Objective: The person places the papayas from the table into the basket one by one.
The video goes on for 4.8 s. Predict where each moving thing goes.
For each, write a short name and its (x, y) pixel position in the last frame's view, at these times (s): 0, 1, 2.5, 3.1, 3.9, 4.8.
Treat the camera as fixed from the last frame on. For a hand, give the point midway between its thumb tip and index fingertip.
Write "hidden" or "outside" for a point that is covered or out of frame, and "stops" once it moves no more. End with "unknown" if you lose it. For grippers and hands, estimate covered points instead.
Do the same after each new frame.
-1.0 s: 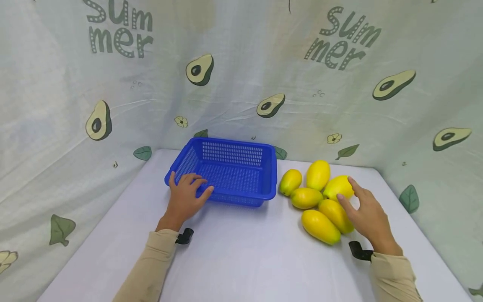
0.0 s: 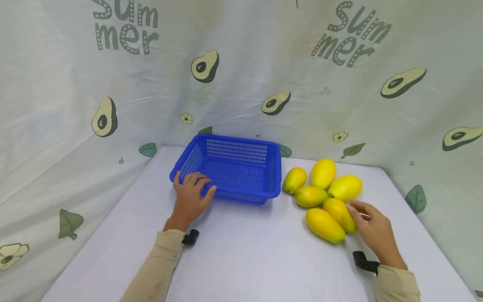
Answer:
yellow papaya: (340, 215) (341, 210) (351, 211) (348, 203) (346, 195) (347, 183)
right hand: (355, 206) (348, 211) (364, 209) (363, 201) (356, 192) (357, 181)

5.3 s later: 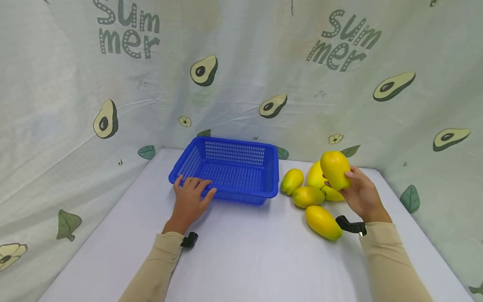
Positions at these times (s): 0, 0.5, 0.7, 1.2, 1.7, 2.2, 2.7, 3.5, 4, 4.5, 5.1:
yellow papaya: (336, 170) (331, 161) (327, 158) (317, 153) (301, 150) (289, 144) (276, 148) (261, 145) (248, 147) (239, 149) (232, 149)
right hand: (347, 167) (340, 158) (335, 154) (323, 148) (306, 145) (293, 139) (280, 143) (263, 140) (249, 143) (238, 144) (230, 144)

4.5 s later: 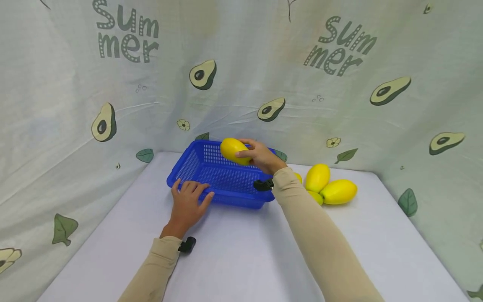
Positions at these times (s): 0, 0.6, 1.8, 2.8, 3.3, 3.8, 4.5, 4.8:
yellow papaya: (236, 152) (230, 152) (209, 181) stops
right hand: (236, 147) (228, 148) (236, 152) (257, 151) (281, 155) (306, 166) (322, 184) (331, 192)

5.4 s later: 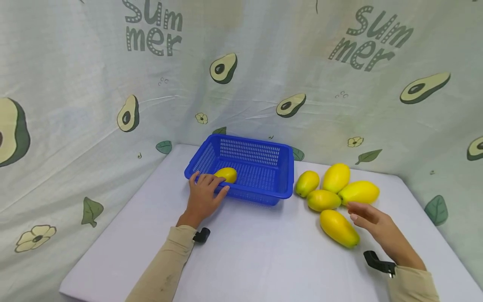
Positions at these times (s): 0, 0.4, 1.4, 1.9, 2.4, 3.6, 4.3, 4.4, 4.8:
yellow papaya: (340, 228) (340, 228) (340, 228) (341, 232) (343, 232) (345, 224) (346, 220) (346, 219) (345, 212)
right hand: (355, 211) (354, 215) (351, 223) (347, 226) (346, 230) (351, 223) (352, 220) (352, 218) (350, 214)

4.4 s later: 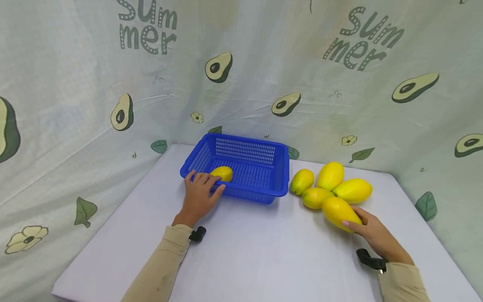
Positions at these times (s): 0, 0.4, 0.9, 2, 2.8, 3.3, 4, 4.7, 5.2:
yellow papaya: (342, 215) (340, 207) (342, 199) (327, 172) (307, 157) (296, 152) (283, 144) (268, 141) (260, 148)
right hand: (346, 214) (344, 211) (347, 201) (329, 173) (307, 157) (296, 152) (283, 145) (269, 140) (260, 147)

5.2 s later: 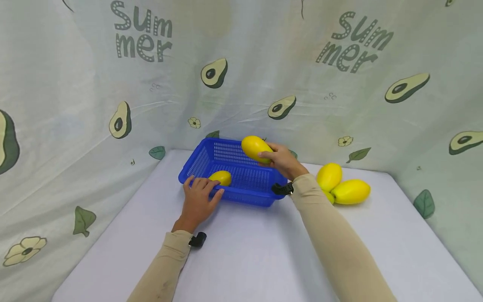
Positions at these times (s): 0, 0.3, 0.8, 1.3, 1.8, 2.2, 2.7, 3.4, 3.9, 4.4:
yellow papaya: (257, 150) (256, 150) (251, 148) (246, 147) (221, 163) stops
right hand: (258, 150) (256, 150) (252, 147) (248, 145) (255, 147) (268, 146) (298, 146) (329, 171) (340, 179) (345, 183)

